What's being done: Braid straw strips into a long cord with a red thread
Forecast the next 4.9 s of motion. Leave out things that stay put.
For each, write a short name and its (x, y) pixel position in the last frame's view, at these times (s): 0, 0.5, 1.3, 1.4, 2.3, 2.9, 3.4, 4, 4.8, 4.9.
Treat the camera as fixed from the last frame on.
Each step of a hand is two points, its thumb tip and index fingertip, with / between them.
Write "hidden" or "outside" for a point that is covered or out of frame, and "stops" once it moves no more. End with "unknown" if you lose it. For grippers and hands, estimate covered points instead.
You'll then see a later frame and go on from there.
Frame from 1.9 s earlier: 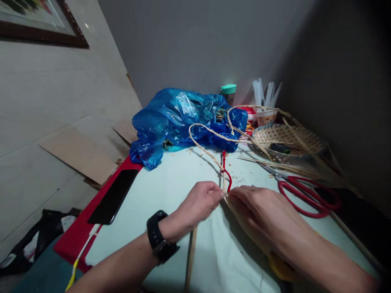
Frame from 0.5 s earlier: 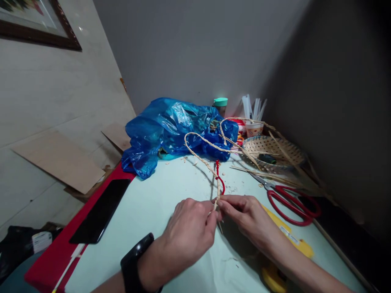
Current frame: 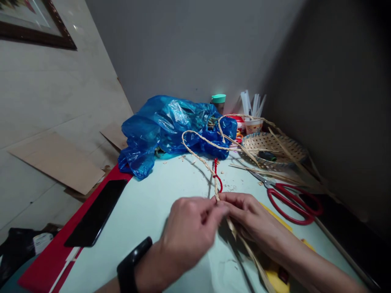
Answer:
straw strip: hidden hidden hidden hidden (255, 159) (220, 247) (217, 254) (241, 247) hidden hidden
left hand: (225, 211)/(216, 225) (218, 203)/(218, 212) (217, 206)/(218, 217) (216, 206)/(218, 216) (217, 208)/(218, 213) (216, 202)/(220, 209) (223, 205)/(231, 213) (219, 206)/(224, 212) (219, 209)/(223, 220) (219, 210)/(223, 221)
right hand: (216, 201)/(216, 215) (214, 206)/(215, 208) (268, 172)/(266, 173) (269, 173)/(268, 178) (265, 170)/(267, 172) (221, 241)/(216, 258) (223, 255)/(221, 273) (223, 208)/(231, 221) (221, 219)/(222, 234) (223, 229)/(217, 233)

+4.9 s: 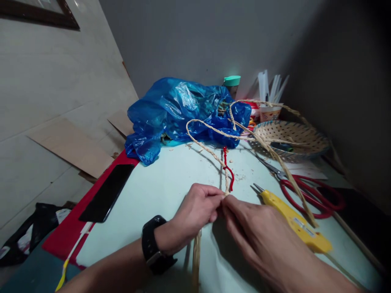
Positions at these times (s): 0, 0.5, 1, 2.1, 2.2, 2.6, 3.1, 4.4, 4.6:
left hand: (227, 198)/(231, 208) (230, 196)/(230, 209) (224, 192)/(228, 204) (220, 195)/(220, 204) (221, 199)/(220, 208) (223, 208)/(224, 205) (231, 206)/(232, 213) (224, 202)/(221, 206) (226, 199)/(224, 204)
right hand: (230, 216)/(224, 219) (234, 227)/(221, 217) (222, 194)/(217, 203) (225, 191)/(230, 214) (226, 191)/(228, 212) (227, 192)/(235, 212) (226, 192)/(231, 207) (239, 224)/(232, 225) (242, 231)/(227, 224)

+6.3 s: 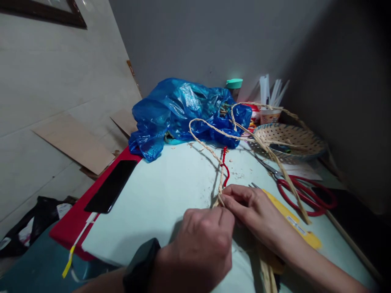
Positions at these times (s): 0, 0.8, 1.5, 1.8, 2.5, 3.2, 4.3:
left hand: (223, 222)/(229, 225) (234, 201)/(234, 203) (224, 201)/(219, 207) (223, 203)/(219, 207) (220, 199)/(217, 198) (215, 202)/(212, 203) (222, 198)/(229, 197)
right hand: (223, 197)/(224, 209) (222, 196)/(217, 204) (229, 206)/(235, 217) (224, 216)/(227, 225) (226, 198)/(227, 208) (218, 198)/(223, 216) (217, 204)/(212, 212)

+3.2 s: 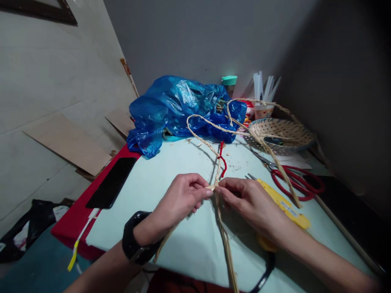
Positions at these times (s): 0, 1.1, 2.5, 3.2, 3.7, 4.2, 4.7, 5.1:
left hand: (214, 190)/(211, 192) (220, 186)/(227, 186) (223, 193)/(221, 197) (218, 194)/(221, 198) (209, 193)/(213, 198) (212, 204)/(220, 204) (219, 191)/(218, 186) (224, 196)/(220, 201)
right hand: (217, 188)/(222, 204) (216, 191)/(212, 199) (222, 222)/(211, 222) (216, 190)/(222, 209) (213, 189)/(217, 203) (216, 191)/(209, 192) (221, 193)/(217, 205) (220, 198)/(220, 192)

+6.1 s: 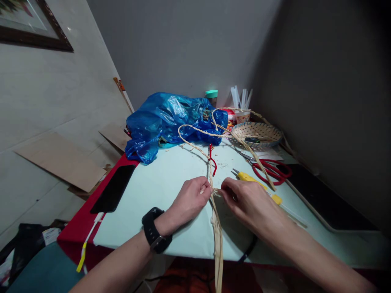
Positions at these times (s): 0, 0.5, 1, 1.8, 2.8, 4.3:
left hand: (213, 187)/(208, 195) (209, 185)/(210, 191) (210, 184)/(209, 186) (206, 190)/(207, 188) (219, 203)/(216, 209) (216, 185)/(221, 187)
right hand: (222, 191)/(225, 199) (217, 219)/(202, 194) (214, 193)/(214, 183) (206, 186)/(208, 198) (209, 185)/(211, 195) (258, 170)/(252, 168)

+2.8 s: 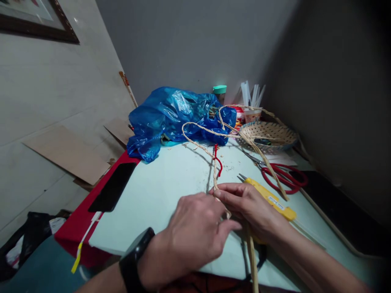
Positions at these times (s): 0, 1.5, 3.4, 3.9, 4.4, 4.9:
straw strip: hidden (266, 158) hidden (234, 190) (230, 215) (230, 218)
left hand: (224, 213)/(220, 218) (221, 192)/(227, 194) (222, 192)/(218, 194) (220, 192)/(225, 192) (222, 195)/(231, 188) (224, 193)/(231, 187)
right hand: (213, 192)/(215, 202) (270, 177)/(263, 174) unknown

